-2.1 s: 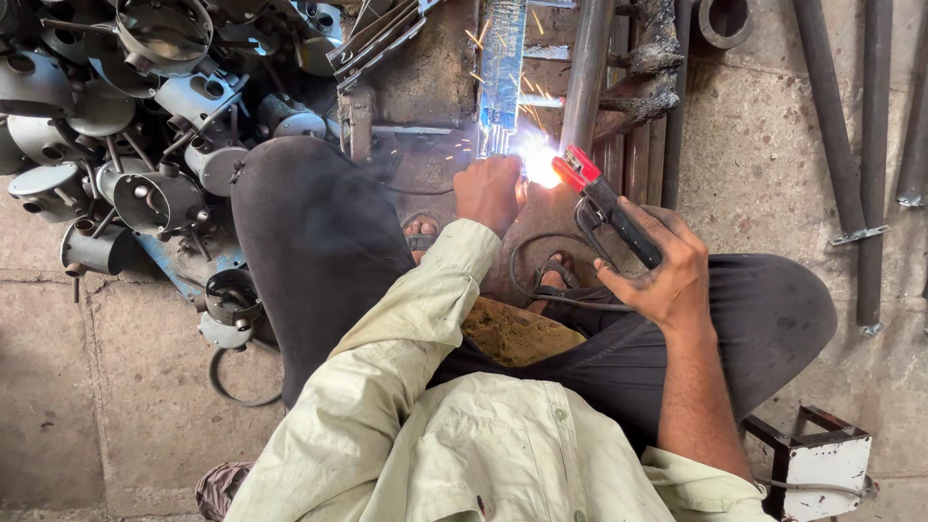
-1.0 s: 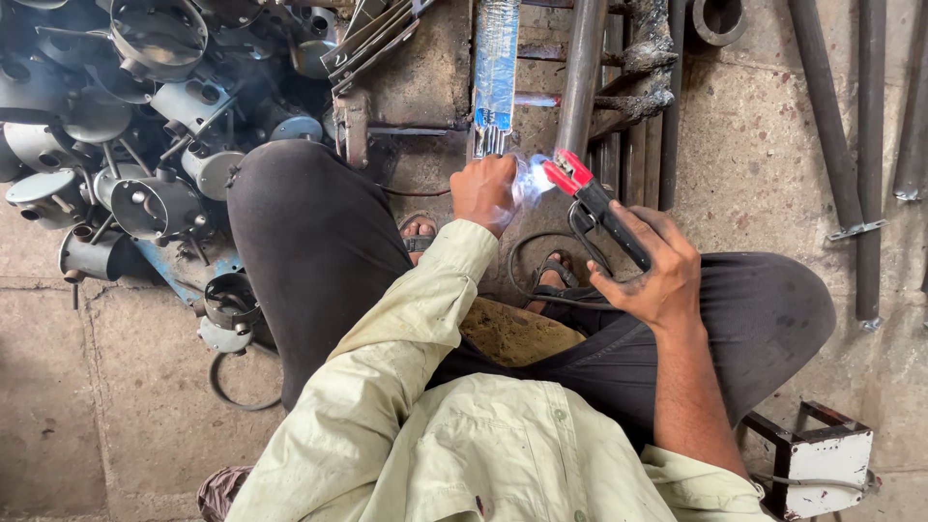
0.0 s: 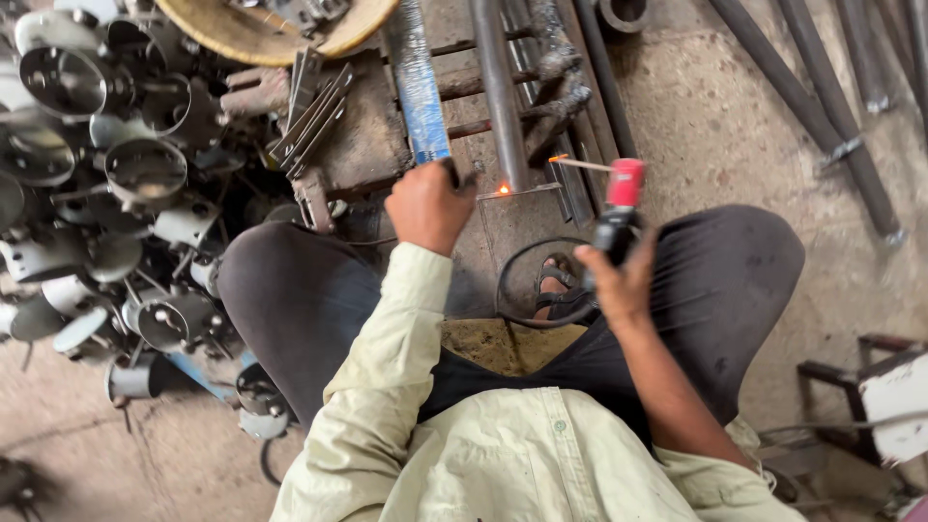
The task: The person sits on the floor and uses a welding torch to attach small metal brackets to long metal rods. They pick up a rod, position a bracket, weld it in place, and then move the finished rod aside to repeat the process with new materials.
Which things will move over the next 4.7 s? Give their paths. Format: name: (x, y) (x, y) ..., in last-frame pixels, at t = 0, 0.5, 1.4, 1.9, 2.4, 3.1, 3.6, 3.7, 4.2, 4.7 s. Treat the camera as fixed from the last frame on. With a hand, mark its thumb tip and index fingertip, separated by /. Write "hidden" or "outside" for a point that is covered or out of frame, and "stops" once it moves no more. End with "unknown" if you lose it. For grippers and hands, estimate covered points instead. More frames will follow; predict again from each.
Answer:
red and black electrode holder: (618, 218) (559, 228) (552, 229) (558, 225) (552, 225) (554, 224) (554, 221) (550, 223) (575, 203) (568, 200)
left hand: (478, 177)/(451, 186) (454, 141)/(432, 153) (457, 135)/(429, 160) (455, 136)/(432, 150) stops
right hand: (580, 247)/(626, 209) (536, 266)/(593, 211) (534, 264)/(567, 213) (536, 258)/(586, 205) (539, 262)/(566, 214) (536, 260)/(579, 206) (532, 254)/(575, 203) (534, 256)/(564, 209) (549, 241)/(596, 191) (552, 239)/(587, 188)

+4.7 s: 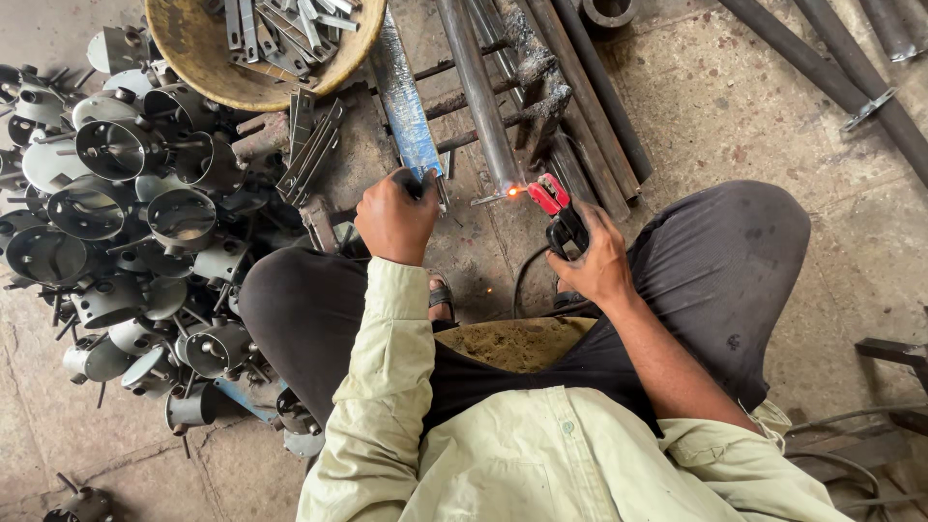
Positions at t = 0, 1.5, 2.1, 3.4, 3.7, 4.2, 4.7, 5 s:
red and black electrode holder: (561, 213) (562, 211) (603, 189) hidden hidden hidden hidden hidden
long dark metal pipe: (477, 87) (477, 87) (477, 87) (477, 87) outside outside (705, 102) (708, 151)
left hand: (433, 173)/(415, 191) (435, 173)/(417, 190) (440, 171)/(419, 184) (403, 169)/(375, 165) (397, 165)/(364, 155) (421, 145)/(398, 142) (498, 43)/(511, 69) (503, 9)/(525, 20)
right hand: (551, 253)/(578, 198) (555, 250)/(580, 194) (577, 226)/(596, 189) (421, 26)/outside (457, 28)/outside outside (889, 243)/outside outside

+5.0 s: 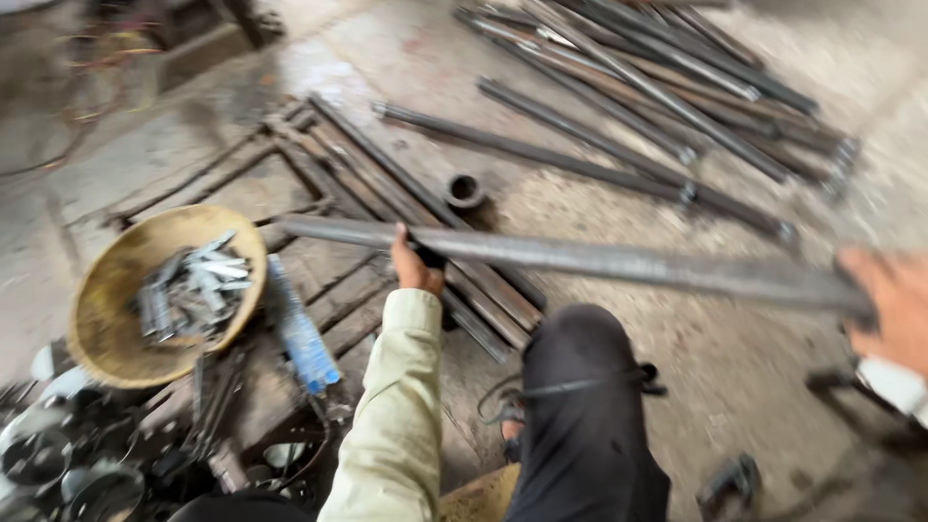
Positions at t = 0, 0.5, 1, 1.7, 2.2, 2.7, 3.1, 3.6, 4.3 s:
long dark metal pipe: (594, 261) (497, 284) (478, 261) (520, 238) (522, 223) (521, 216) stops
small flat metal bracket: hidden hidden (686, 178) (726, 200) (721, 197) hidden hidden hidden (668, 182)
left hand: (392, 222)/(413, 222) (88, 387)/(99, 349) (328, 294)/(334, 291) (373, 253)/(373, 251) (387, 234)/(379, 235) (402, 280)/(396, 275) (265, 303)/(242, 302) (254, 273)/(249, 270) (218, 277)/(212, 266)
right hand: (849, 321)/(845, 263) (680, 234)/(671, 217) (520, 229)/(523, 216) (476, 317)/(472, 289) (485, 324)/(480, 295) (498, 317)/(490, 284) (490, 321)/(485, 292) (487, 337)/(478, 305) (450, 342)/(445, 310)

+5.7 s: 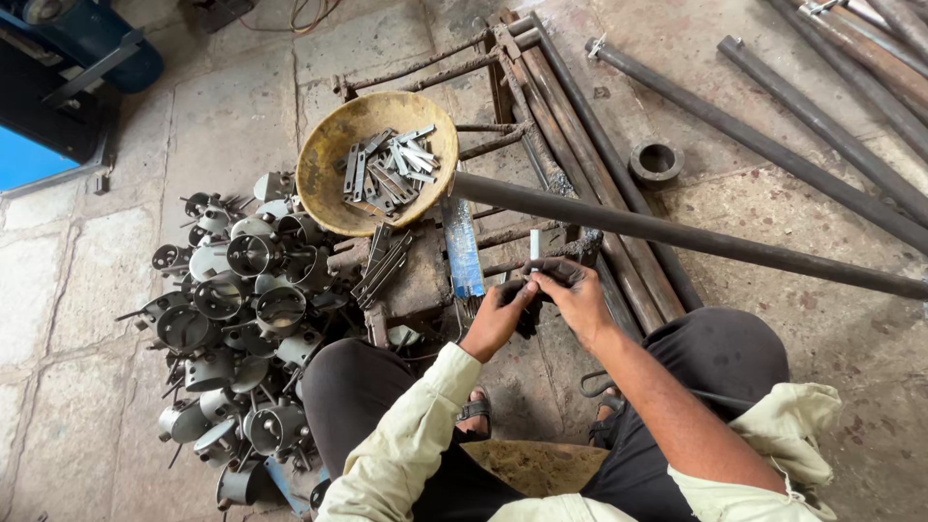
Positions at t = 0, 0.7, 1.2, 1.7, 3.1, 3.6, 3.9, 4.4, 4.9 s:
small flat metal bracket: (535, 249) (476, 173) (481, 179) (485, 179) (491, 179) stops
left hand: (536, 285)/(540, 295) (470, 196)/(473, 210) (475, 195)/(480, 211) (480, 196)/(486, 213) stops

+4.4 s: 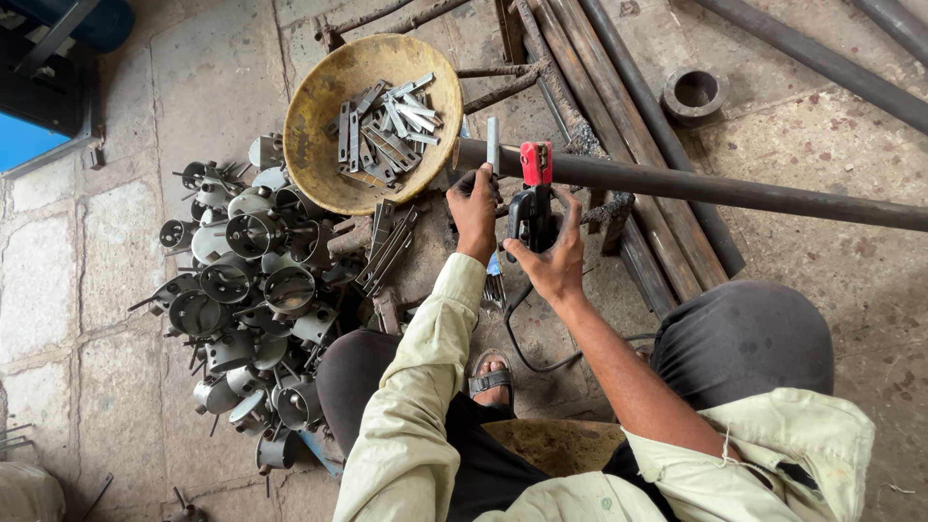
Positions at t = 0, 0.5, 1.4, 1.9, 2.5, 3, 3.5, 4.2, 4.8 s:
left hand: (485, 165)/(495, 182) (484, 166)/(493, 183) (484, 164)/(494, 182) (481, 168)/(490, 180) (482, 173)/(482, 181) (481, 167)/(472, 175) (486, 162)/(489, 175) (483, 164)/(472, 179) (483, 173)/(483, 176)

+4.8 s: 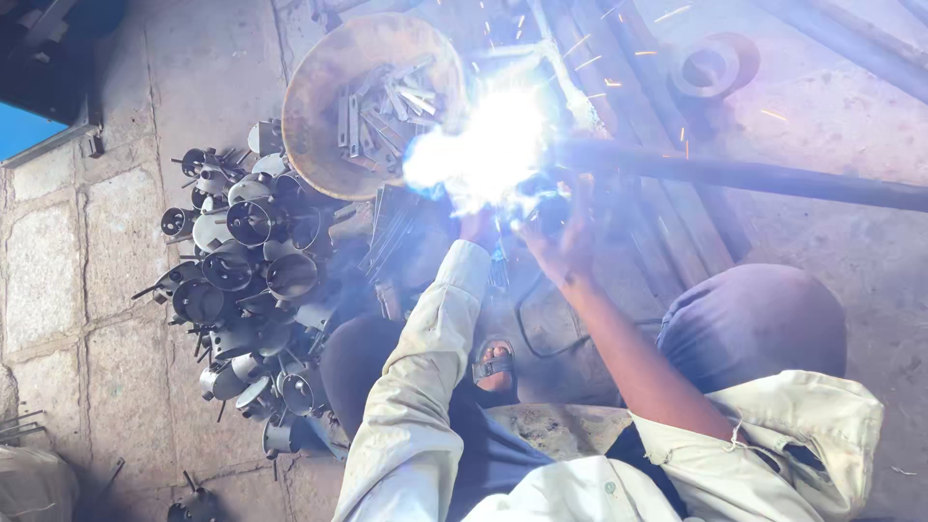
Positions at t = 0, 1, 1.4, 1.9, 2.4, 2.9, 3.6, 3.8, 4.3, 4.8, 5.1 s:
red and black electrode holder: (542, 181) (550, 177) (557, 176) (556, 177) (550, 177) (546, 179) (544, 179) (542, 181) (536, 181) (624, 136) (581, 138)
left hand: (486, 161)/(486, 164) (489, 146)/(496, 165) (505, 152)/(487, 175) (497, 157)/(486, 170) (482, 149)/(486, 177) (481, 152)/(493, 169) (436, 199)/(445, 223) (430, 211)/(439, 234) (432, 212)/(439, 235) (428, 214)/(437, 233) (424, 212)/(432, 222)
right hand: (515, 224)/(545, 186) (523, 221)/(568, 171) (528, 220)/(575, 171) (528, 222)/(573, 172) (523, 222)/(572, 168) (521, 225)/(562, 174) (515, 225)/(556, 173) (515, 222)/(560, 167) (510, 226)/(544, 168) (609, 160)/(609, 146) (584, 177)/(587, 162)

